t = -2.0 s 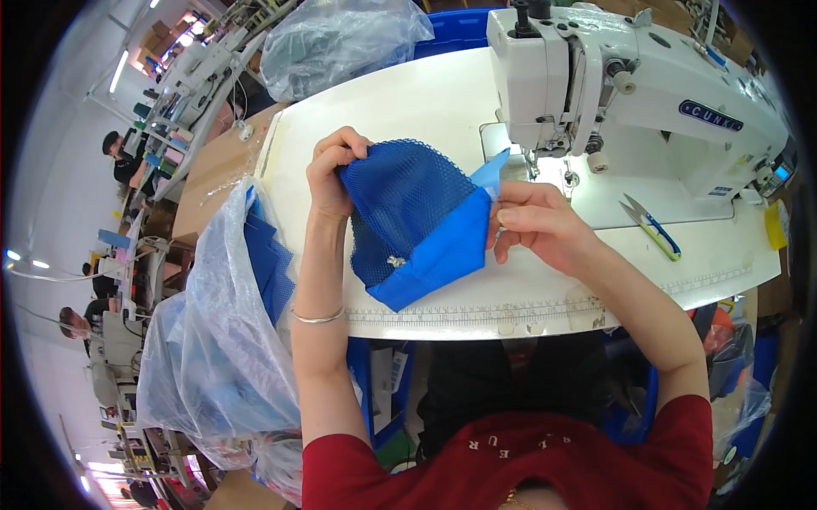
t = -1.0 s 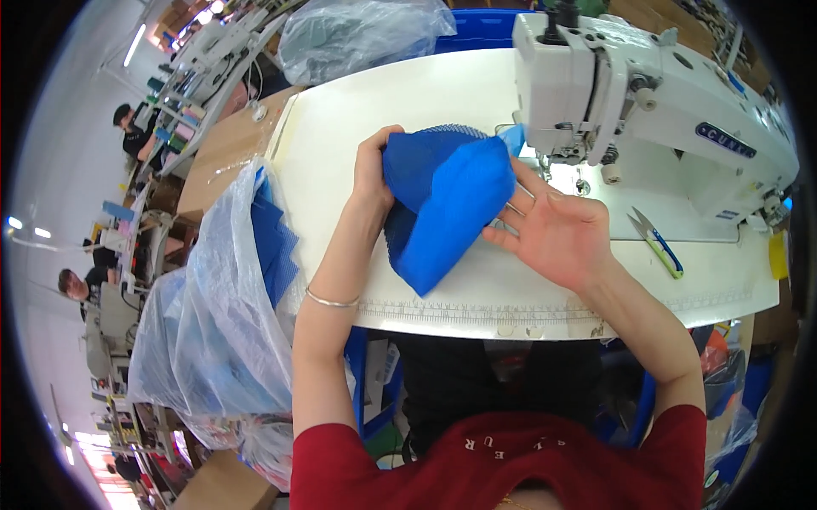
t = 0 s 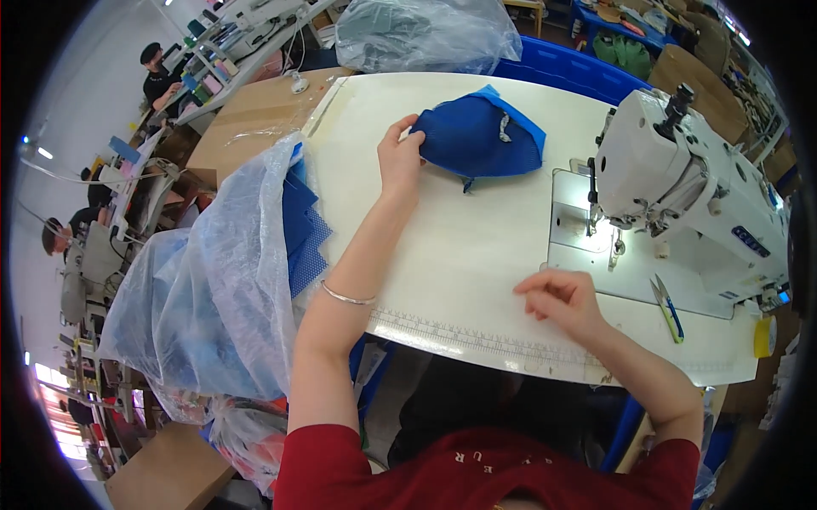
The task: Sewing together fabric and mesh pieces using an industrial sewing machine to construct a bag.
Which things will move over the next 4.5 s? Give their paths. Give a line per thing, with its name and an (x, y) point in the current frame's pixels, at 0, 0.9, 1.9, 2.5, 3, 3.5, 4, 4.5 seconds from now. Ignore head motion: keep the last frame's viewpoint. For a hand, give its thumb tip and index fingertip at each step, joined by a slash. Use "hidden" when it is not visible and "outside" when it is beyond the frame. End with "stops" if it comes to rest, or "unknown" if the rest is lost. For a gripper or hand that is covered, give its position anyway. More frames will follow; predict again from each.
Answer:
blue mesh and fabric pouch: (477, 136) (487, 117) (433, 121) (456, 120) (549, 77) hidden hidden hidden
blue zippered fabric and mesh panel: hidden hidden hidden hidden hidden (297, 225) (318, 171) (450, 215)
translucent plastic bag of fabric pieces: (214, 291) (214, 291) (214, 291) (214, 291) (214, 291) (210, 307) (219, 358) (219, 358)
left hand: (420, 135)/(415, 119) (438, 151)/(445, 130) (377, 129)/(392, 128) (399, 128)/(414, 131) (484, 125)/(478, 115) (296, 208)/(281, 200) (273, 112)/(279, 115) (435, 154)/(436, 160)
right hand: (529, 293)/(517, 286) (517, 314)/(505, 308) (519, 319)/(508, 314) (523, 318)/(512, 315) (527, 313)/(515, 309) (524, 306)/(512, 302) stops

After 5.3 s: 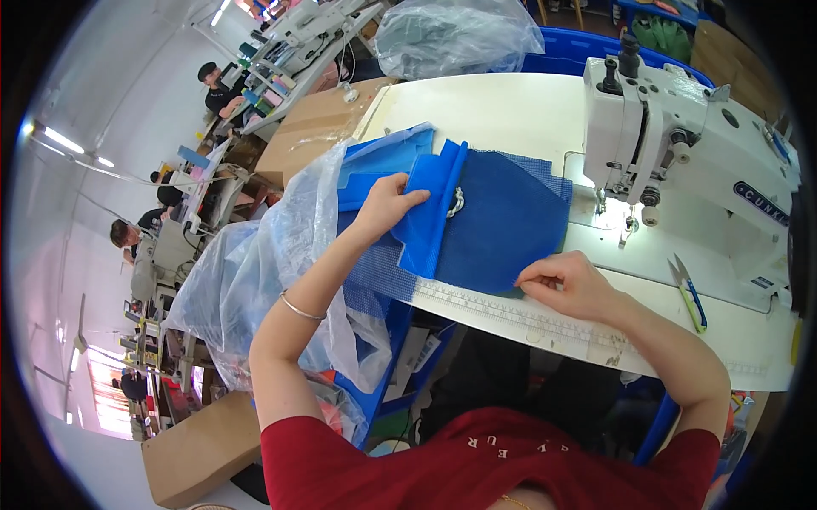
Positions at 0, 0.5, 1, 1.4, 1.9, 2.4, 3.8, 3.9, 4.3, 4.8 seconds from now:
blue zippered fabric and mesh panel: (485, 217) (452, 174) (471, 261) (456, 187) (493, 224) (505, 222) (501, 214) (506, 210) (515, 188) (521, 177)
left hand: (427, 192)/(411, 200) (380, 156)/(388, 138) (426, 164)/(440, 154) (450, 284)/(473, 263) (529, 246)/(542, 227) (524, 296)/(536, 288) (551, 252)/(561, 237) (553, 246)/(567, 228) (572, 222)/(577, 198) (583, 210)/(579, 197)
right hand: (526, 289)/(519, 284) (524, 292)/(516, 287) (551, 261)/(536, 276) (570, 230)/(553, 208) (569, 279)/(558, 266) (573, 280)/(568, 263) (582, 281)/(581, 269) (580, 285)/(578, 272) (592, 269)/(582, 242) (595, 249)/(599, 227)

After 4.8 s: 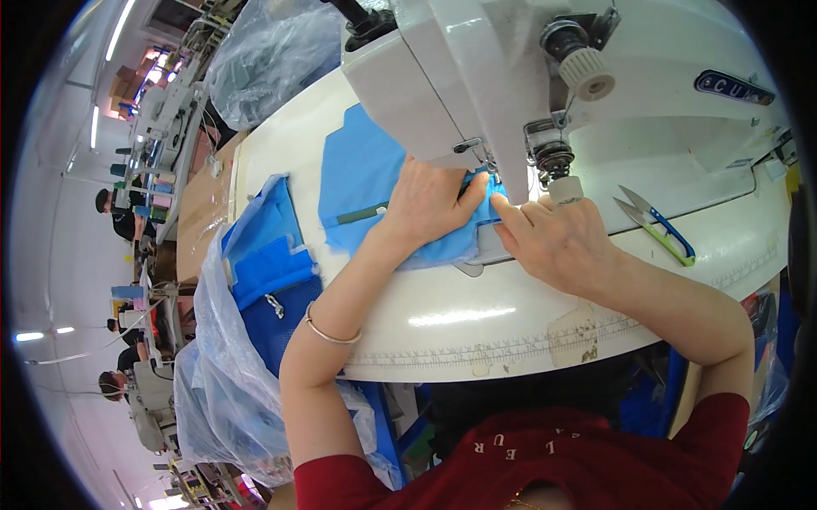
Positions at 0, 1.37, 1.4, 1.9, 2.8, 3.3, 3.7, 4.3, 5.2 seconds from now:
blue zippered fabric and mesh panel: (383, 189) (377, 198) (378, 198) (386, 184) (391, 168) (393, 170) (393, 169) (392, 172) (403, 176)
left hand: (478, 183)/(468, 168) (462, 201)/(460, 186) (462, 201)/(460, 186) (477, 225)/(486, 205) (482, 228)/(486, 210) (486, 228)/(493, 205) (486, 225)/(494, 199) (494, 224)/(494, 200) (385, 193)/(392, 171)
right hand: (513, 226)/(504, 199) (511, 237)/(499, 206) (509, 238)/(500, 206) (519, 255)/(508, 226) (519, 242)/(510, 223) (516, 238)/(511, 219) (517, 235)/(510, 214) (521, 227)/(519, 218) (514, 227)/(510, 212)

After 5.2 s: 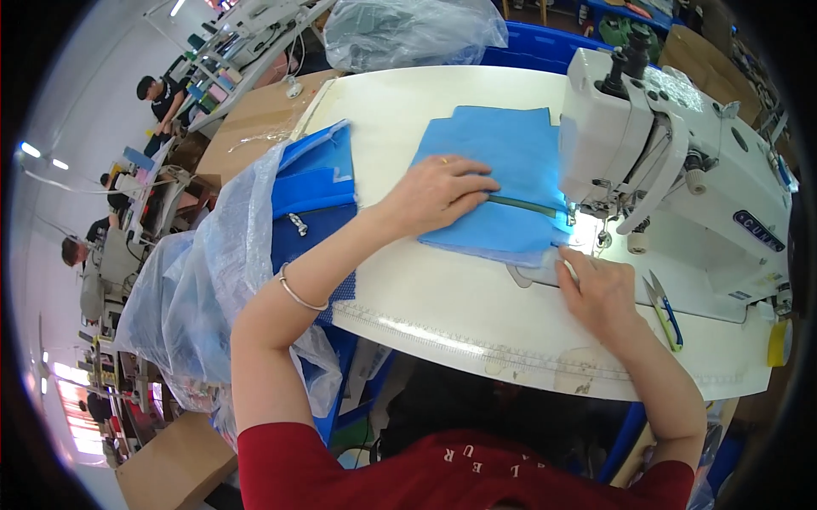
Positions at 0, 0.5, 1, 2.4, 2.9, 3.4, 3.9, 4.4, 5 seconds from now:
blue zippered fabric and mesh panel: (495, 182) (463, 173) (471, 264) (474, 269) (478, 259) (473, 244) stops
left hand: (472, 189)/(486, 174) (478, 177)/(476, 151) (496, 243)/(492, 224) (539, 234)/(542, 204) (551, 237)/(535, 214) (549, 257)/(535, 237) (546, 248)/(547, 239) (543, 264)/(565, 248) (542, 269)/(568, 249)
right hand: (562, 266)/(564, 252) (559, 267)/(561, 247) (557, 267)/(557, 250) (554, 285)/(557, 270) (558, 289)/(560, 277) (536, 318)/(532, 294) (567, 289)/(563, 263) (556, 295)/(565, 275) (558, 297)/(564, 274)

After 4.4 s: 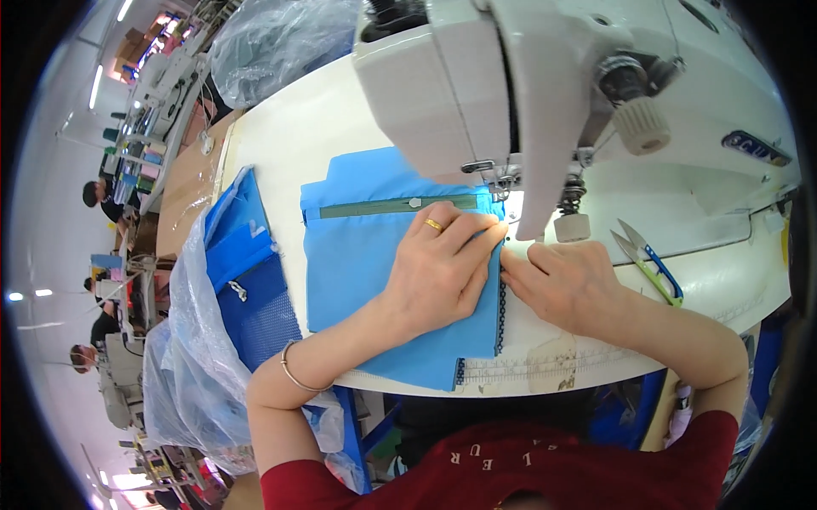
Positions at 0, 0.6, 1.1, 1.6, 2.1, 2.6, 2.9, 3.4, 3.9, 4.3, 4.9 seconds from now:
blue zippered fabric and mesh panel: (398, 261) (398, 258) (398, 256) (397, 260) (391, 248) (352, 252) (358, 307) (368, 304) (368, 302) (387, 312) (391, 306)
left hand: (480, 254)/(499, 230) (481, 260)/(504, 230) (480, 249)/(502, 219) (487, 250)/(502, 227) (475, 226)/(482, 207) (414, 258)/(439, 250) (399, 331)/(424, 337) (428, 272)/(450, 200) (431, 267)/(437, 262) (426, 281)/(428, 283) (467, 286)/(464, 281)
right hand: (509, 283)/(511, 259) (512, 284)/(510, 258) (515, 276)/(510, 255) (518, 274)/(513, 259) (525, 262)/(510, 244) (520, 261)/(503, 242) (513, 258)/(500, 241) (513, 258)/(500, 241) (518, 262)/(503, 245) (526, 282)/(495, 289) (520, 323)/(501, 326)

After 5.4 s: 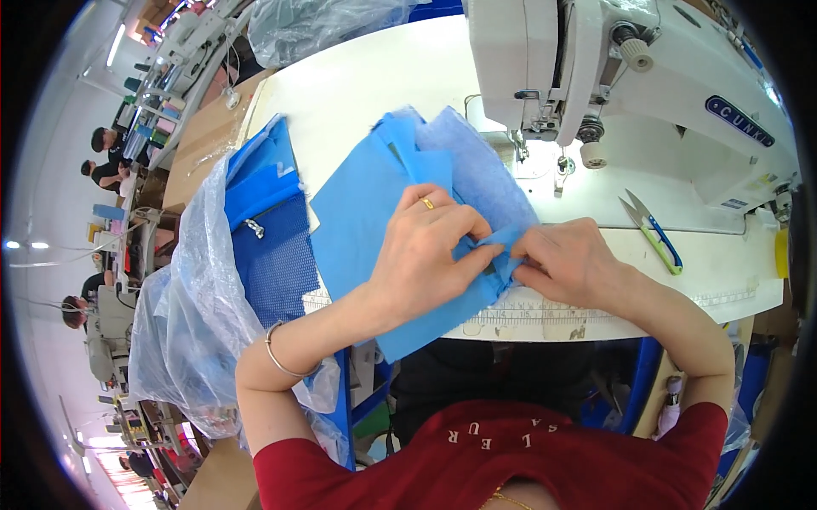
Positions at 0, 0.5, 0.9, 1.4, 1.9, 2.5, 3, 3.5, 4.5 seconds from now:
blue zippered fabric and mesh panel: (415, 227) (411, 205) (431, 215) (399, 235) (387, 233) (379, 248) (363, 238) (423, 235) (420, 214)
left hand: (491, 251)/(481, 242) (491, 263)/(498, 248) (472, 254)/(488, 243) (486, 260)/(472, 227) (427, 265)/(427, 245) (427, 228)/(434, 210) (443, 167)/(441, 156) (489, 191)/(495, 177) (494, 184)/(478, 171)
right hand: (515, 272)/(525, 258) (516, 258)/(530, 242) (510, 255)/(523, 236) (488, 245)/(514, 257) (452, 253)/(472, 255) (460, 330)/(477, 314) (434, 252)/(444, 281) (509, 247)/(522, 231) (518, 246)/(525, 237)

